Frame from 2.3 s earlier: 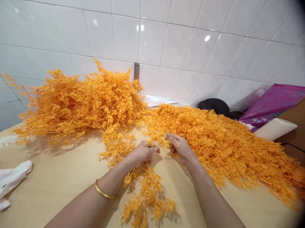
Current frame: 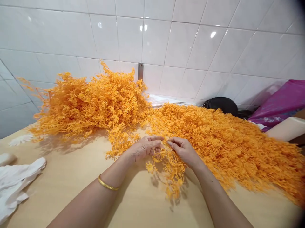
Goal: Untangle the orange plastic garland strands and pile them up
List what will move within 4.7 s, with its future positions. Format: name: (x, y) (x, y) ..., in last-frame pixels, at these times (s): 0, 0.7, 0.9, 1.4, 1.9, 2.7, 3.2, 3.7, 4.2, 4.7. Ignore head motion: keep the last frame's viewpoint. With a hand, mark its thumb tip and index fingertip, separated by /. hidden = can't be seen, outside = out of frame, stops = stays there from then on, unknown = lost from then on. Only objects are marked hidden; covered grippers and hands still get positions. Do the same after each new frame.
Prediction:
tangled orange plastic garland strand: (169, 167) (169, 166) (169, 169) (168, 171) (164, 174) (168, 163) (167, 162) (166, 159) (167, 168) (164, 170)
left hand: (162, 142)/(164, 140) (165, 150)/(165, 145) (167, 146)/(165, 148) (170, 150)/(168, 148) (170, 151)/(168, 151) (161, 142)/(160, 145) (164, 144)/(162, 143) (158, 139)/(156, 139) (165, 143)/(162, 145) (165, 143)/(161, 144)
right hand: (167, 142)/(167, 148) (171, 138)/(171, 143) (167, 140)/(167, 146) (167, 140)/(166, 140) (165, 141)/(162, 144) (178, 134)/(179, 129) (166, 143)/(170, 145) (172, 136)/(171, 138) (163, 145)/(160, 138) (174, 132)/(175, 138)

